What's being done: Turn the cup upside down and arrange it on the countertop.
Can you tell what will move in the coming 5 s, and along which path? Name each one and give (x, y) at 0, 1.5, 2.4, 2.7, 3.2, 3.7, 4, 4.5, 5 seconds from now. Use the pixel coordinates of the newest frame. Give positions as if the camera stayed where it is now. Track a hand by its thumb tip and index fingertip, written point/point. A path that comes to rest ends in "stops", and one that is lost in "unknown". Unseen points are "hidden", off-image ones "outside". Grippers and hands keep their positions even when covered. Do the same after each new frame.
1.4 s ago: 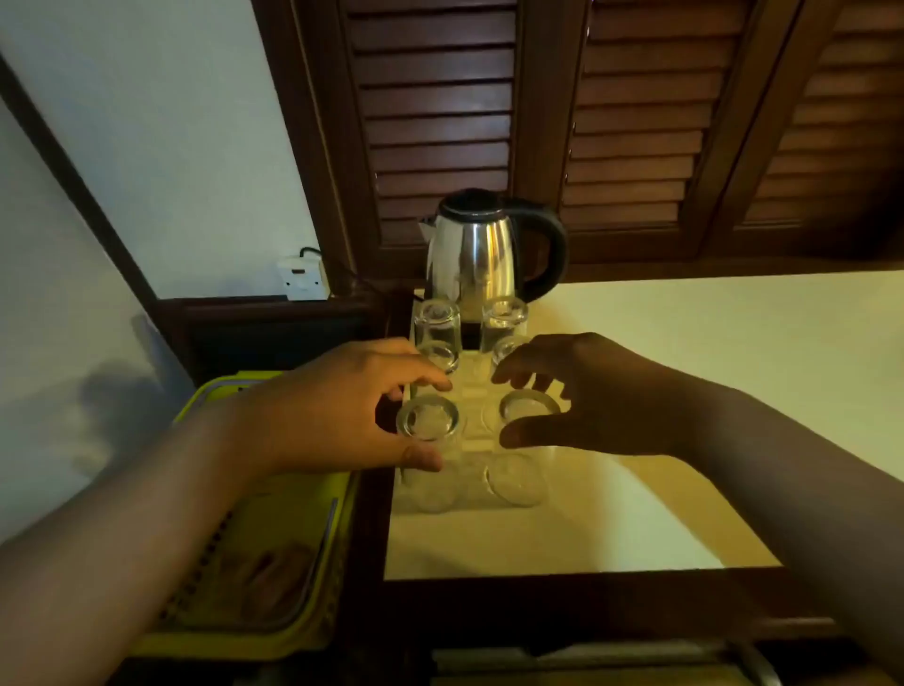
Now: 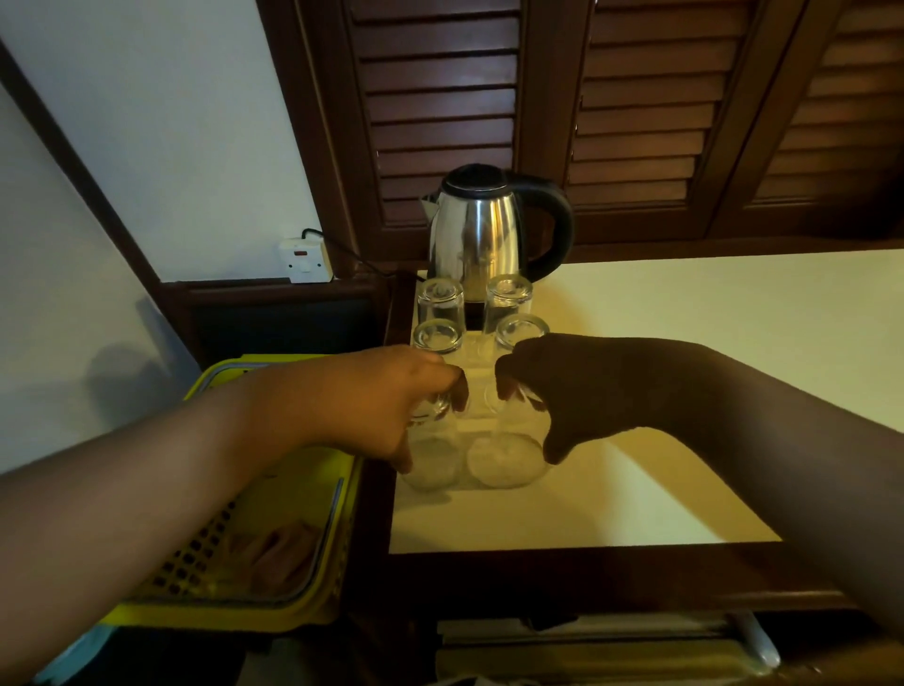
clear drinking glass: (431, 438) (444, 412) (659, 325) (646, 283) (623, 248) (624, 252) stops
clear drinking glass: (514, 436) (590, 401) (783, 332) (756, 275) (715, 242) (707, 247) (705, 250) (705, 250) (701, 257)
left hand: (423, 473)/(473, 406) (494, 464)/(441, 379) (694, 357)/(635, 300) (677, 301)/(621, 268) (651, 265)/(602, 238) (648, 270)/(603, 241) (648, 272)/(605, 242) (650, 270)/(601, 242) (699, 311)/(626, 275)
right hand: (538, 452)/(510, 385) (576, 449)/(585, 388) (773, 366)/(767, 315) (735, 295)/(758, 261) (696, 265)/(718, 233) (690, 268)/(709, 243) (688, 268)/(708, 243) (686, 272)/(705, 253) (716, 288)/(753, 256)

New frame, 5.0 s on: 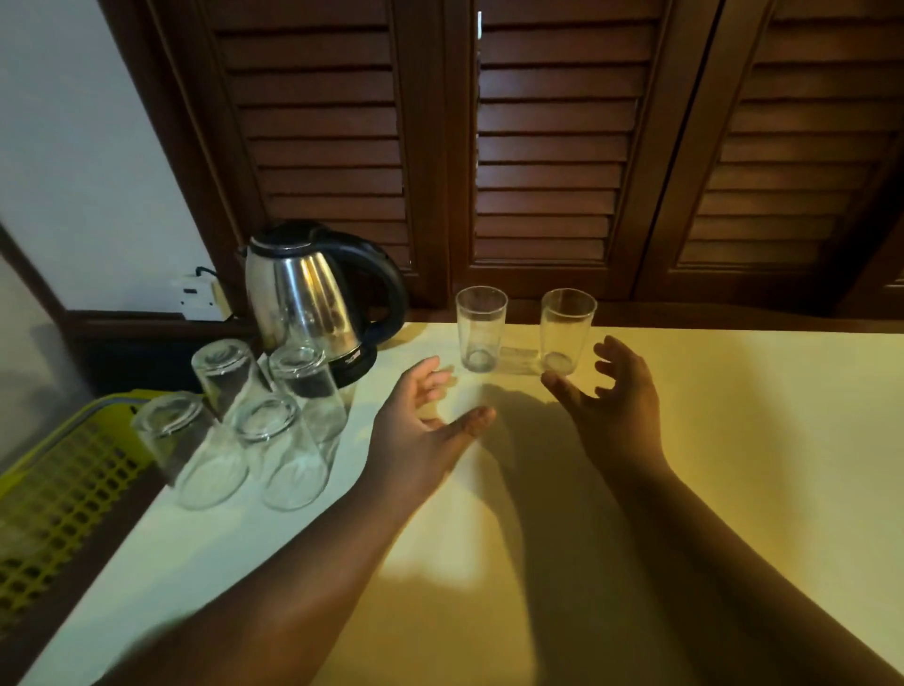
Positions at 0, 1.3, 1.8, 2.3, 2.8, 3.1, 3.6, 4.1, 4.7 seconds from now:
clear drinking glass: (191, 450) (191, 450) (188, 450) (162, 452) (114, 438) (146, 458) (161, 462) (299, 460) (450, 421)
clear drinking glass: (280, 451) (280, 451) (273, 455) (250, 462) (271, 452) (252, 452) (317, 456) (426, 471) (564, 413)
left hand: (492, 404)/(437, 351) (164, 482)/(199, 381) (169, 477)/(251, 420) (154, 477)/(222, 419) (99, 473)/(136, 393) (141, 507)/(163, 421) (169, 524)/(183, 423) (319, 521)/(310, 421) (459, 465)/(447, 396)
right hand: (547, 372)/(602, 336) (198, 479)/(224, 385) (258, 474)/(267, 400) (258, 460)/(267, 412) (258, 472)/(307, 420) (216, 496)/(306, 418) (273, 512)/(333, 414) (386, 526)/(442, 428) (537, 438)/(579, 371)

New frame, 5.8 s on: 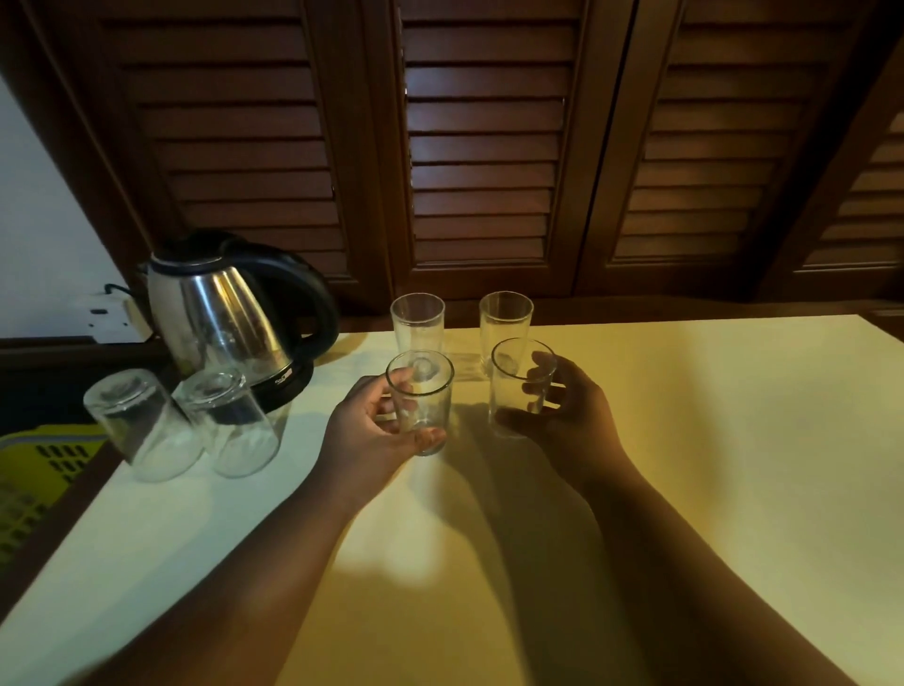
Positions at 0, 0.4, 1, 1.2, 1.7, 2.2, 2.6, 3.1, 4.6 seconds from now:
clear drinking glass: (144, 424) (144, 424) (144, 424) (144, 424) (144, 424) (144, 424) (140, 428) (152, 433) (45, 491)
clear drinking glass: (227, 421) (227, 421) (227, 421) (227, 421) (227, 421) (227, 421) (217, 425) (233, 428) (162, 448)
left hand: (440, 434)/(415, 373) (441, 429)/(409, 374) (416, 470)/(387, 411) (382, 506)/(359, 450) (207, 543)/(189, 492) (91, 466)/(67, 393) (116, 460)/(177, 363) (113, 456)/(188, 385) (31, 542)/(72, 459)
right hand: (496, 415)/(529, 357) (500, 423)/(531, 362) (517, 435)/(568, 405) (457, 483)/(500, 443) (272, 537)/(314, 484) (184, 462)/(218, 374) (185, 439)/(178, 378) (221, 448)/(207, 379) (154, 468)/(180, 451)

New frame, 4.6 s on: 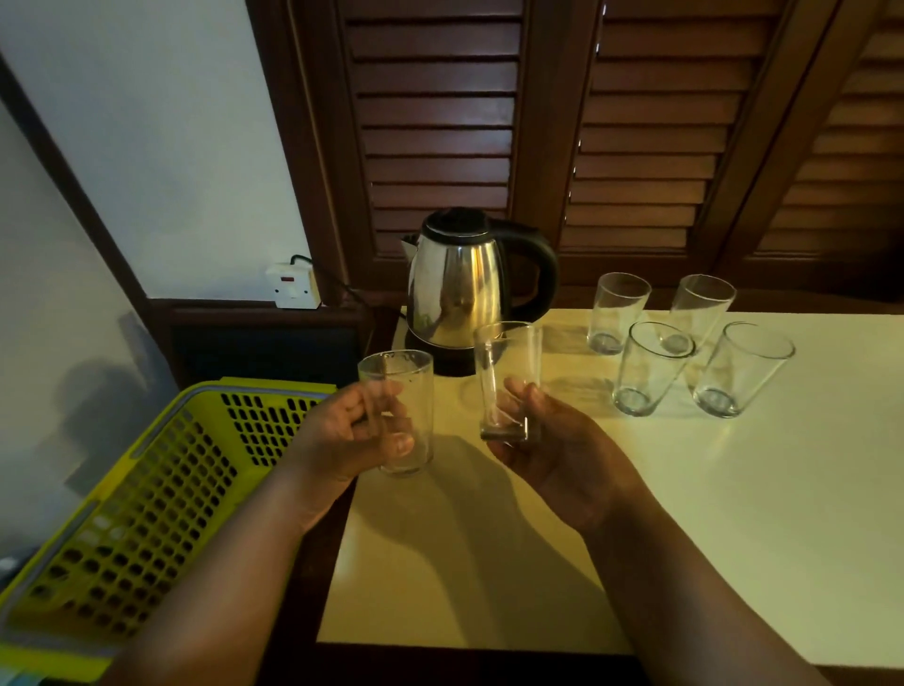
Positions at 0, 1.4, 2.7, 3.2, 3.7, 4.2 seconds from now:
clear drinking glass: (400, 412) (671, 441) (664, 443) (697, 446) stops
clear drinking glass: (508, 382) (771, 439) (758, 447) (801, 455) (787, 458) (787, 458)
left hand: (412, 447)/(404, 390) (709, 492)/(676, 430) (695, 497)/(674, 422) (744, 484)/(691, 390) (735, 406)/(669, 309) (574, 370)/(525, 286)
right hand: (524, 395)/(498, 389) (790, 489)/(792, 422) (773, 504)/(785, 434) outside/(841, 392) outside (787, 318)/(774, 296)

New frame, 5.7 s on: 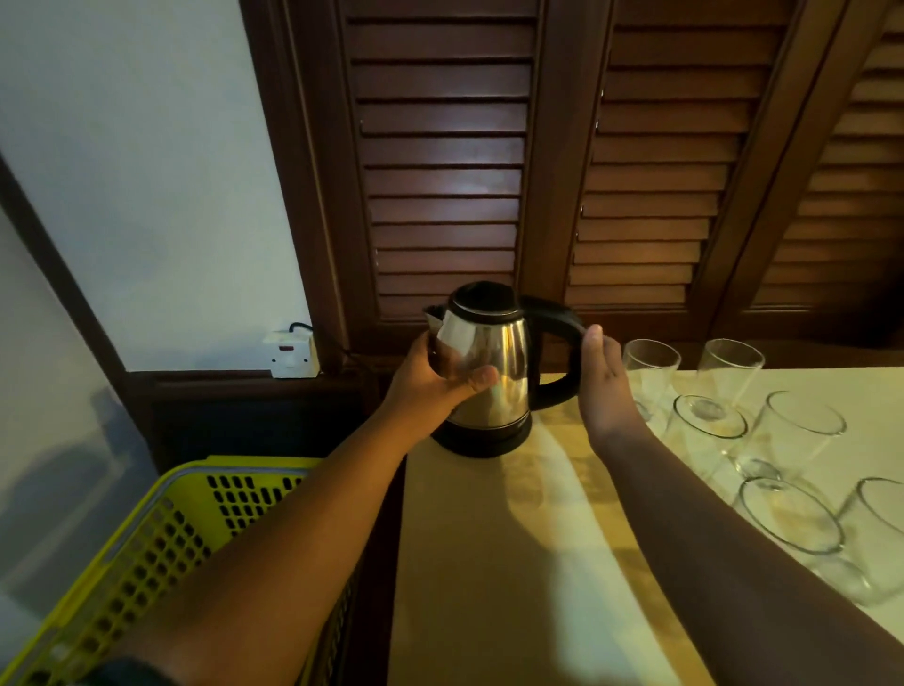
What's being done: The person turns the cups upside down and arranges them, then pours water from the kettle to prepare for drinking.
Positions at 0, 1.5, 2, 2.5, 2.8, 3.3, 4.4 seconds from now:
steel electric kettle with black handle: (483, 364) (479, 363) (483, 352) (507, 375) (531, 411) (590, 490) outside
left hand: (498, 374)/(456, 338) (474, 366)/(458, 327) (481, 351)/(464, 316) (492, 372)/(487, 344) (488, 358)/(504, 358) (546, 440)/(553, 411) (756, 512)/(771, 520)
right hand: (597, 326)/(582, 329) (566, 330)/(546, 367) (578, 316)/(548, 342) (617, 344)/(586, 374) (674, 385)/(630, 415) (801, 493)/(729, 535) outside

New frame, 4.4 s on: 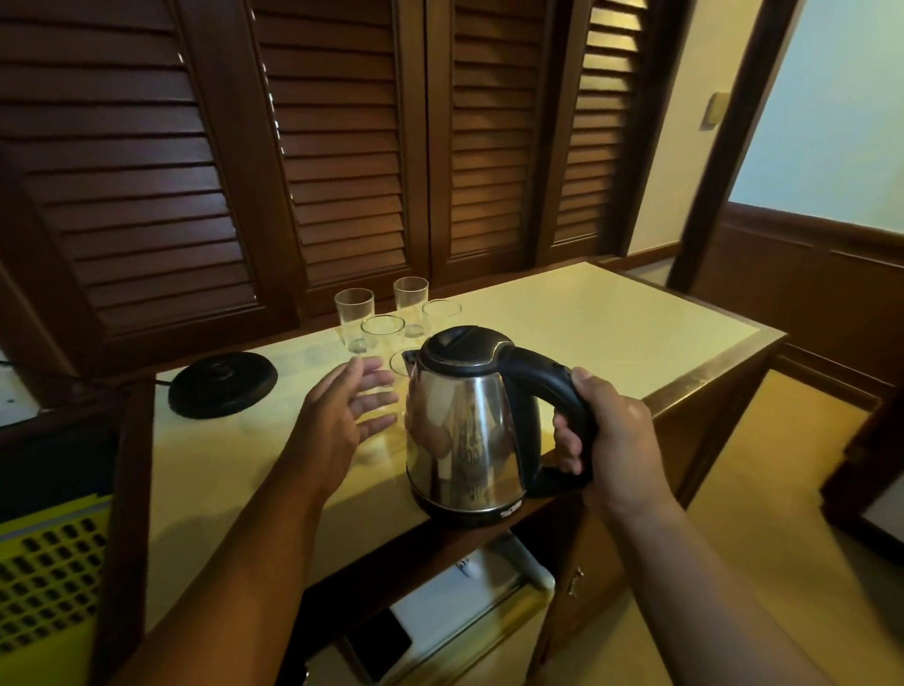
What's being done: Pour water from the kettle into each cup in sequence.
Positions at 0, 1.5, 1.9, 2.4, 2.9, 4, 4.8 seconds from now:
clear drinking glass: (403, 376) (414, 390) stops
steel electric kettle with black handle: (469, 427) (466, 403) (471, 399) (474, 394) (478, 391) (479, 388) (479, 401)
left hand: (363, 356)/(383, 362) (428, 395)/(409, 354) (430, 393)/(412, 357) (429, 396)/(412, 358) stops
right hand: (575, 371)/(548, 422) (536, 323)/(527, 372) (539, 313)/(537, 365) (532, 304)/(537, 353) (529, 296)/(537, 346) (530, 289)/(533, 337) (556, 321)/(549, 378)

